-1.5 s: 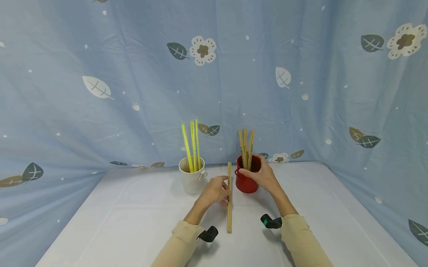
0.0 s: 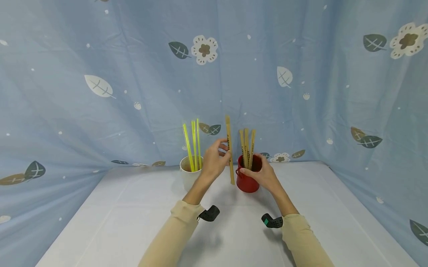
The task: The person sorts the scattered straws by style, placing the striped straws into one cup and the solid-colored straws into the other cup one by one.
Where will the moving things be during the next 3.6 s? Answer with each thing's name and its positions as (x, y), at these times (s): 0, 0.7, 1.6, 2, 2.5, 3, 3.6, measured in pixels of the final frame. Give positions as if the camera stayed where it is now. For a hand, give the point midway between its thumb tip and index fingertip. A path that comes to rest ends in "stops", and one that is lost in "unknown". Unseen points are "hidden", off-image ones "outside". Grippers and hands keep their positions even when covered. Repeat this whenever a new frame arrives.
tan paper-wrapped straw: (230, 151) (232, 137) (243, 141) (246, 142) (246, 150) (243, 150) (239, 153)
left hand: (229, 146) (232, 136) (243, 142) (245, 145) (245, 146) (240, 143) (237, 145)

